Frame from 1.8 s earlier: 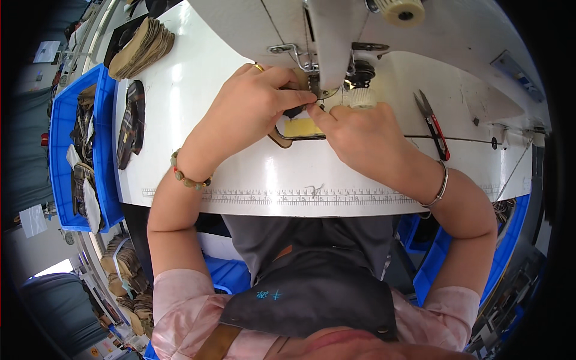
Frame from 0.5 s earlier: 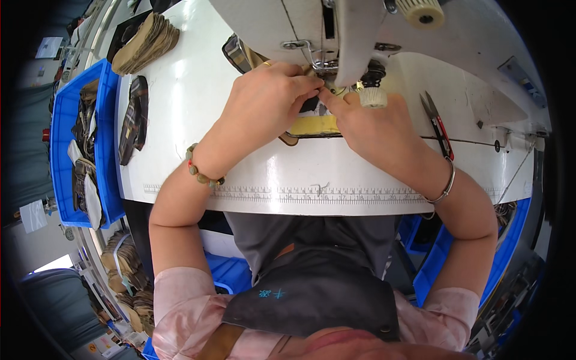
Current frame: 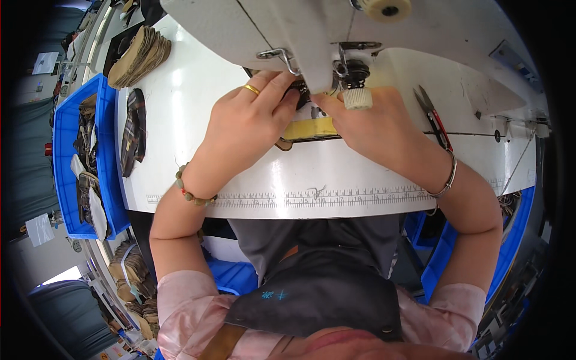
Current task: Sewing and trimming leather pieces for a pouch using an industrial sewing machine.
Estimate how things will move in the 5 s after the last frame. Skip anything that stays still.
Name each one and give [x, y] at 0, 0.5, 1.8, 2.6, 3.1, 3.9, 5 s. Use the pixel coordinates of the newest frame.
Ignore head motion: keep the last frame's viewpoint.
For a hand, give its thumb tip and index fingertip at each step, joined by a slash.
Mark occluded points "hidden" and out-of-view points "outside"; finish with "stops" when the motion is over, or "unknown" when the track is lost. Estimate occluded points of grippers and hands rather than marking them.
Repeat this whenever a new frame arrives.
plaid zip pouch with tan lining: [277, 85] [259, 81] [251, 82] [252, 91] [252, 90] [253, 90] [250, 84]
left hand: [280, 109]/[297, 87] [284, 107]/[305, 80] [295, 114]/[304, 97] [304, 109]/[306, 92] [303, 107]/[305, 88] [298, 112]/[304, 104] [292, 109]/[301, 95]
right hand: [338, 112]/[334, 112] [335, 113]/[329, 109] [333, 116]/[331, 116] [345, 111]/[343, 111] [339, 107]/[347, 110] [347, 107]/[348, 105] [331, 113]/[347, 113]

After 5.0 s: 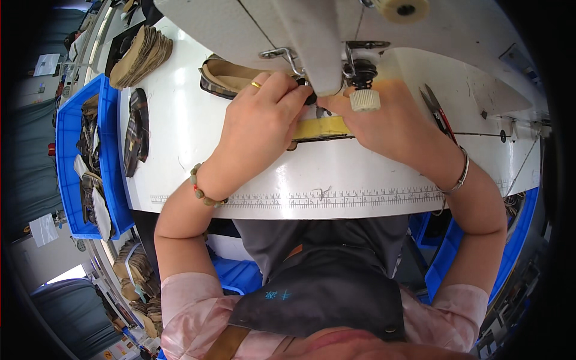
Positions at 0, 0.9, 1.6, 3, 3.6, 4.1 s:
left hand: [297, 108]/[306, 94] [305, 103]/[313, 91] [299, 99]/[311, 88] [298, 107]/[313, 90] [299, 88]/[306, 77] [301, 87]/[308, 77]
right hand: [336, 112]/[353, 112] [340, 112]/[350, 111] [345, 113]/[349, 114] stops

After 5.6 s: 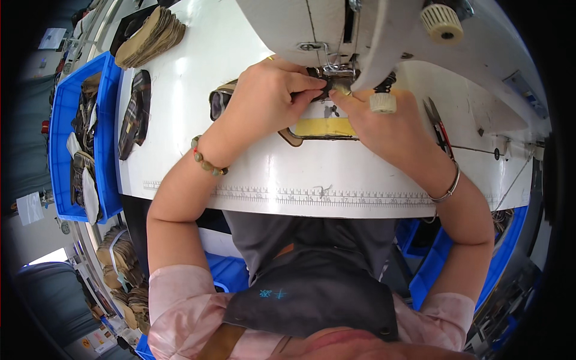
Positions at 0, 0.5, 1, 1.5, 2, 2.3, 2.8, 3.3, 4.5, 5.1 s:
plaid zip pouch with tan lining: [270, 93] [269, 93] [269, 92] [274, 122] [273, 121] [277, 120] [280, 124] [297, 141] [276, 160] [305, 234]
left hand: [310, 92]/[320, 83] [310, 87]/[318, 78] [311, 84]/[317, 74] [320, 82]/[314, 65] [314, 86]/[309, 75] [318, 78]/[310, 67] [317, 79]/[310, 69] [316, 80]/[308, 71] [280, 109]/[276, 97] [274, 200]/[278, 177]
right hand: [351, 113]/[354, 111] [354, 108]/[353, 104] [356, 111]/[351, 104] [357, 112]/[334, 90] [354, 114]/[331, 90] [357, 112]/[338, 92] [358, 110]/[339, 91] [356, 111]/[339, 93] [354, 125]/[349, 114] [326, 208]/[323, 212]

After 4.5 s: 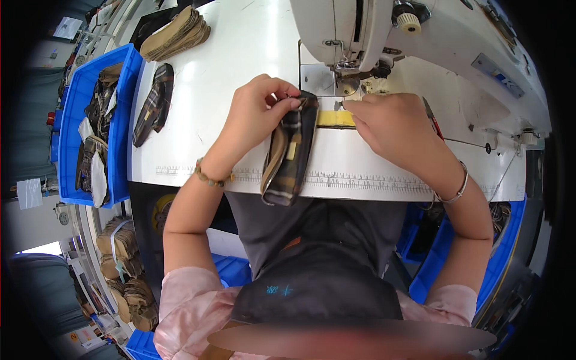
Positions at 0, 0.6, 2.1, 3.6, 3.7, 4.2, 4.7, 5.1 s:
plaid zip pouch with tan lining: [290, 148] [316, 213] [498, 254] hidden hidden hidden hidden hidden
small stack of white-backed plaid pouches: [96, 175] [96, 175] [96, 175] [91, 172] [81, 163] [83, 140] [53, 173] [106, 127]
left hand: [296, 103]/[293, 93] [290, 177]/[294, 158] [274, 136]/[266, 143] [105, 173]/[92, 170] [95, 166]/[85, 168] [108, 130]/[98, 145] [59, 139]/[68, 130] [165, 87]/[147, 92]
right hand: [360, 118]/[356, 109] [337, 186]/[333, 192] [493, 249]/[502, 244] [328, 163]/[317, 152] [330, 162]/[319, 150] [330, 165]/[319, 151] [334, 167]/[320, 148] [335, 168]/[321, 148]

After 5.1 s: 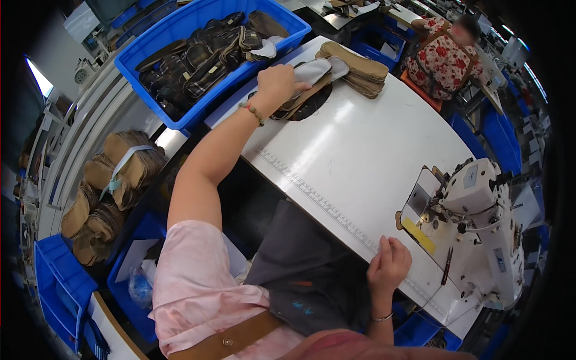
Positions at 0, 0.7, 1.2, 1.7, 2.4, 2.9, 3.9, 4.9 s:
small stack of white-backed plaid pouches: [304, 83] [271, 96] stops
thick bunch of white-backed plaid pouches: [250, 41] [238, 41] [255, 16] [282, 62] [286, 64] [287, 52] [257, 76] hidden
flat plaid pouch with tan label: hidden hidden hidden [388, 169] [388, 169] [385, 174] [360, 170] [373, 181]
pair of white-backed pouches: hidden hidden hidden hidden hidden [343, 128] [319, 109] [309, 105]
small bunch of plaid pouches: hidden hidden [227, 70] [227, 70] [227, 70] [227, 70] [227, 70] [272, 67]
left hand: [308, 90]/[287, 75] [248, 58]/[232, 59] [244, 31]/[233, 26] [283, 84]/[269, 73] [255, 98]/[241, 81] [288, 49]/[285, 22] [326, 140]/[332, 128] [260, 78]/[256, 76]

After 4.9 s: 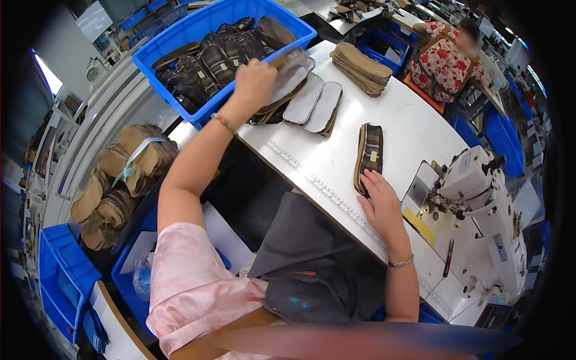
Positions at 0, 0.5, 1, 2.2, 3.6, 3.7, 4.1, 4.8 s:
flat plaid pouch with tan label: [369, 160] [342, 155] [334, 154] [379, 224] [386, 266] [390, 266] [387, 262] [379, 270]
small bunch of plaid pouches: [281, 68] [275, 79] stops
left hand: [270, 79]/[266, 77] [262, 54]/[254, 56] [253, 72]/[250, 71] [346, 193]/[354, 199] [318, 219]/[327, 222] [320, 223]/[331, 226] [339, 235]/[351, 238] [346, 262]/[352, 258]
right hand: [362, 197]/[364, 177] [368, 198]/[368, 178] [369, 197]/[369, 178] [346, 259]/[345, 249] [391, 279]/[389, 270] [394, 282]/[395, 271] [381, 286]/[382, 275] [383, 283]/[373, 278]

